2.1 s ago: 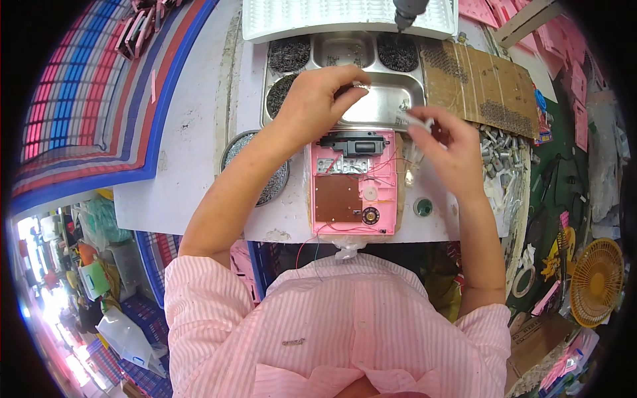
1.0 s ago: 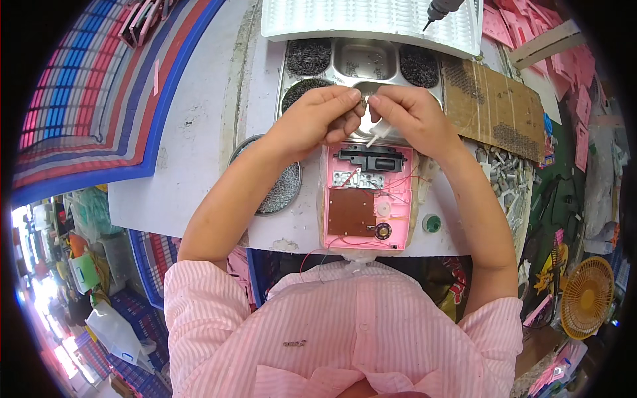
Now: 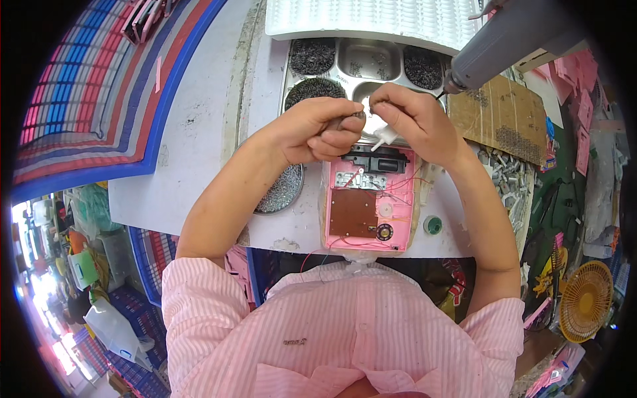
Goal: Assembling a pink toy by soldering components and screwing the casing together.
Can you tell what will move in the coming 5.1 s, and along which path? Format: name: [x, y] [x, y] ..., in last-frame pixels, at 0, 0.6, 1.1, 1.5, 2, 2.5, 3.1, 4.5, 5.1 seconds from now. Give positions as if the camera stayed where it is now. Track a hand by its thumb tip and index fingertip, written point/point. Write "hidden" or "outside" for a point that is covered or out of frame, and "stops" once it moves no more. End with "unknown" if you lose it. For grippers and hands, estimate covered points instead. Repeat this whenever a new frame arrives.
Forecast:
white plastic latch with stem: [386, 136] [385, 135] [383, 135] [373, 142] [387, 153] [387, 145] [388, 190] [458, 231] [402, 214]
metal coil spring: [362, 111] [368, 109] [361, 115] [356, 121] [367, 139] hidden hidden [440, 235] [384, 210]
left hand: [360, 103]/[345, 128] [360, 95]/[349, 126] [366, 111]/[358, 137] [345, 111]/[331, 142] [362, 138]/[357, 161] [349, 128]/[351, 157] [363, 196]/[370, 188] [394, 200]/[395, 184] [366, 238]/[373, 231]
right hand: [377, 107]/[372, 105] [376, 113]/[380, 107] [368, 107]/[369, 124] [362, 128]/[365, 114] [369, 127]/[368, 146] [380, 122]/[373, 109] [381, 176]/[393, 170] [462, 230]/[455, 222] [414, 224]/[416, 210]

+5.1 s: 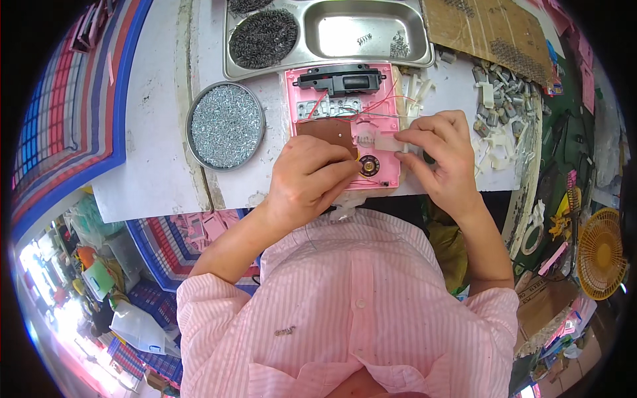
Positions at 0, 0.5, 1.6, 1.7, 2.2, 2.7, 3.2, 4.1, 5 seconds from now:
small silver motor: hidden hidden [438, 129] [440, 132] [464, 111] [482, 135] [457, 145] [390, 174] [387, 182]
left hand: [349, 178]/[355, 167] [353, 177]/[359, 164] [414, 136]/[420, 114] [416, 133]/[426, 116] [401, 34]/[402, 26] [397, 31]/[394, 25] [333, 123]/[331, 125] [365, 170]/[365, 179] [359, 186]/[359, 173]
right hand: [405, 155]/[404, 136] [390, 154]/[385, 134] [440, 145]/[449, 125] [440, 146]/[445, 127] [459, 130]/[466, 100] [477, 149]/[485, 124] [444, 166]/[433, 146] [394, 195]/[390, 154] [381, 195]/[379, 168]

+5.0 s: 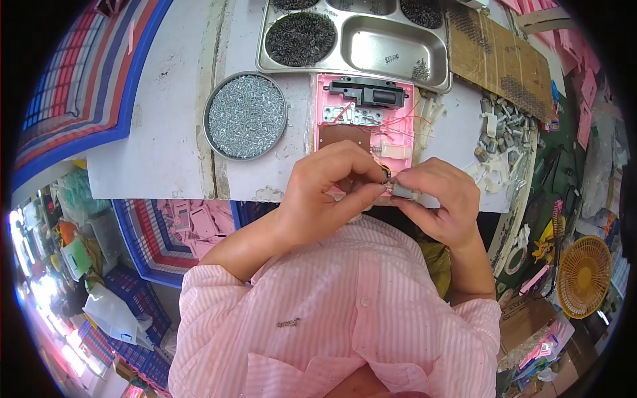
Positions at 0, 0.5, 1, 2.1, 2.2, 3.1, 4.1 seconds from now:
small silver motor: [402, 189] [399, 196] [474, 166] [398, 123] [399, 123] stops
left hand: [373, 191]/[377, 179] [378, 196]/[379, 182] [390, 132]/[387, 123] [359, 118]/[361, 110] [366, 117]/[366, 109] [393, 153]/[390, 152] [388, 136]/[389, 128]
right hand: [392, 202]/[399, 175] [393, 200]/[397, 184] [463, 171]/[478, 154] [404, 134]/[411, 117] [381, 134]/[386, 121] [406, 167]/[413, 156] [531, 250]/[535, 244]

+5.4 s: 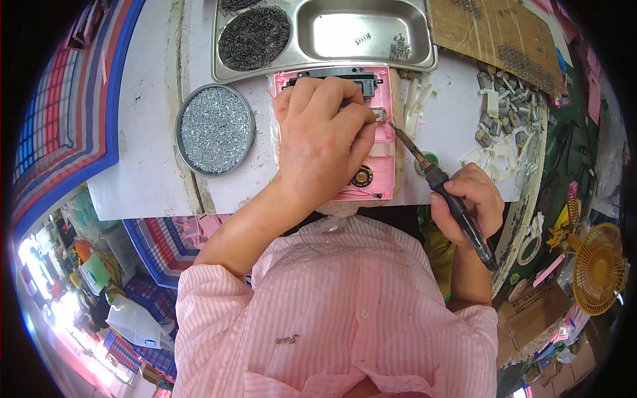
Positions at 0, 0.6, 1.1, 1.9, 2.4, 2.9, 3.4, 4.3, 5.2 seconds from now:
black soldering iron: [443, 187] [441, 189] [434, 190] [464, 188] [445, 180] [440, 177] [439, 177] [437, 182] [444, 181]
right hand: [432, 191]/[452, 182] [429, 192]/[447, 186] [422, 191]/[439, 186] [452, 189]/[475, 185] [433, 183]/[453, 175] [428, 180]/[449, 170] [427, 180]/[447, 171] [424, 184]/[444, 178] [431, 184]/[450, 178]

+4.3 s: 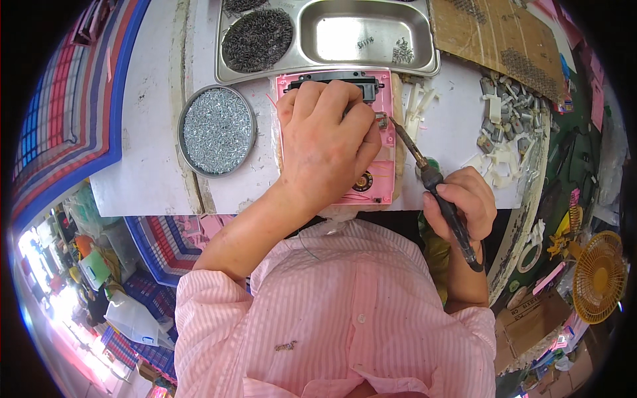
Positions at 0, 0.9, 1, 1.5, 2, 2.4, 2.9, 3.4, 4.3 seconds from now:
black soldering iron: [437, 188] [444, 186] [446, 187] [466, 183] [389, 99] [376, 102] [429, 108] [399, 106] [422, 172]
left hand: [368, 126]/[367, 120] [367, 126]/[365, 122] [367, 125]/[366, 119] [293, 141]/[281, 135] [348, 125]/[342, 120] [341, 131]/[335, 122] [356, 114]/[351, 111] [341, 117]/[339, 115] [328, 113]/[323, 110]
right hand: [424, 189]/[443, 183] [431, 190]/[450, 184] [433, 190]/[452, 184] [451, 184]/[477, 178] [374, 122]/[375, 72] [353, 120]/[354, 78] [391, 120]/[412, 72] [366, 112]/[376, 65] [407, 176]/[415, 153]

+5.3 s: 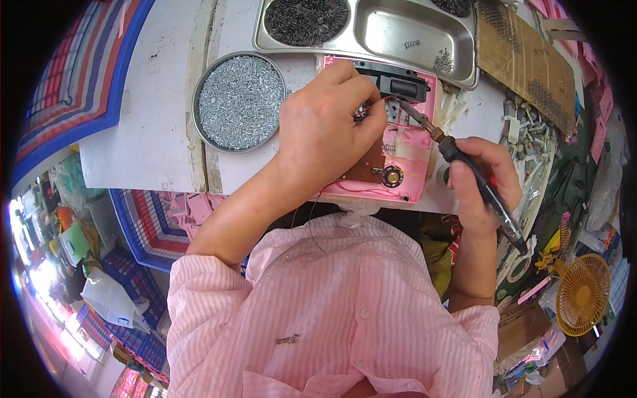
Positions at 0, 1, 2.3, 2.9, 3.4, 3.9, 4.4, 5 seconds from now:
black soldering iron: [461, 161] [456, 161] [472, 173] [523, 215] [511, 219] [499, 209] [491, 224] [455, 225]
left hand: [377, 106]/[369, 105] [375, 103]/[366, 101] [375, 101]/[365, 101] [398, 183]/[412, 164] [395, 175]/[402, 168] [395, 164]/[397, 158] [391, 164]/[397, 156] [386, 164]/[390, 159]
right hand: [450, 162]/[462, 140] [447, 159]/[455, 139] [463, 174]/[475, 153] [523, 220]/[533, 204] [507, 224]/[521, 207] [493, 214]/[506, 195] [484, 230]/[499, 211] [442, 230]/[453, 212]

